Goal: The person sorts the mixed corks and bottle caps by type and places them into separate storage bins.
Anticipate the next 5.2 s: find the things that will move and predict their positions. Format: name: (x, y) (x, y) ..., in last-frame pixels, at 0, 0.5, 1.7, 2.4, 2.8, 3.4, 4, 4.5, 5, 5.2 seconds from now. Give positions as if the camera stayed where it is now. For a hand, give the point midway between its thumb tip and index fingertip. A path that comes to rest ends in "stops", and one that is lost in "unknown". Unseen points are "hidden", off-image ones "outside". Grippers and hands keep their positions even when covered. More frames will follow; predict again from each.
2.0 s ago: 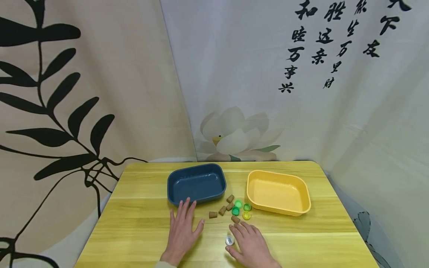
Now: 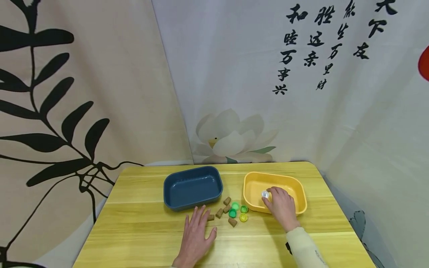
white bottle cap: (265, 195) (260, 196) (257, 200) stops
dark green bottle cap: (233, 214) (233, 214) (233, 214) (235, 213) (235, 214) (236, 211) (255, 203) (263, 204) (262, 208) (262, 208)
left hand: (209, 218) (208, 221) (232, 211) (231, 213) (230, 212) (233, 211) (252, 203) (260, 202) (257, 202) (251, 206)
right hand: (261, 195) (257, 193) (294, 193) unknown

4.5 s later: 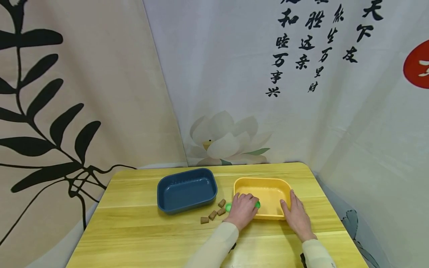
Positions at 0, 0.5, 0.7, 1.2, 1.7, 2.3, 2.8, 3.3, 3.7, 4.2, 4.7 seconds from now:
brown cork: (227, 225) (227, 225) (227, 225) (227, 225) (227, 225) (227, 225) (221, 221) (215, 218) (204, 207) (191, 194) (190, 191)
left hand: (254, 204) (251, 203) (245, 208) (229, 218) (226, 223) (226, 224) (223, 224) (213, 218) (201, 205) (188, 193) (187, 190)

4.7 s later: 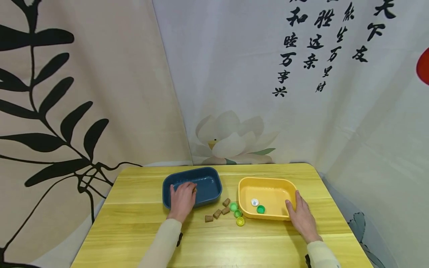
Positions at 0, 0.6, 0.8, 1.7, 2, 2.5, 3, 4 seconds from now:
left hand: (192, 188) (193, 189) (192, 187) (166, 191) (168, 192) unknown

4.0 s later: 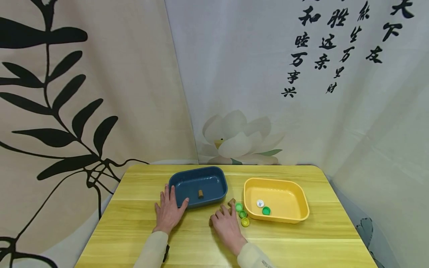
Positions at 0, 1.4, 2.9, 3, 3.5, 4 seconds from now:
brown cork: (211, 222) (215, 192) (214, 199) stops
right hand: (211, 220) (212, 193) (220, 217) (220, 215) (217, 207) (213, 222)

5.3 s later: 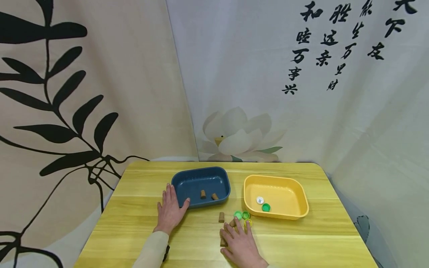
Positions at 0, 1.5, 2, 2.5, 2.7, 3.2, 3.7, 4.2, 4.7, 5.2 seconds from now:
brown cork: (223, 243) (226, 196) (216, 190) (215, 189) (216, 190) stops
brown cork: (222, 217) (222, 217) (222, 217) (222, 217) (222, 217) (222, 217) (222, 217) (222, 217) (220, 227) (220, 228)
right hand: (217, 240) (220, 195) (211, 190) (210, 189) (211, 188) (220, 196) (219, 218) (216, 222) (214, 230) (214, 229)

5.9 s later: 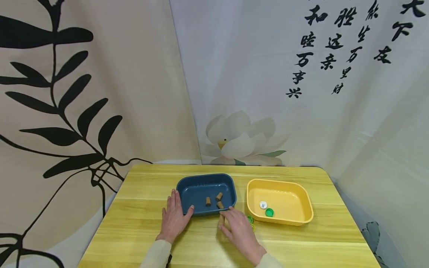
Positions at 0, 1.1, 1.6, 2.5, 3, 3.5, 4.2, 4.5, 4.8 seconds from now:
brown cork: (222, 220) (222, 198) (223, 199) (225, 203) stops
brown cork: (235, 228) (235, 228) (235, 228) hidden hidden hidden (226, 242) (229, 238) (227, 237)
right hand: (216, 219) (217, 195) (216, 195) (224, 217) (227, 230) (225, 235) (221, 243) (222, 239) (222, 238)

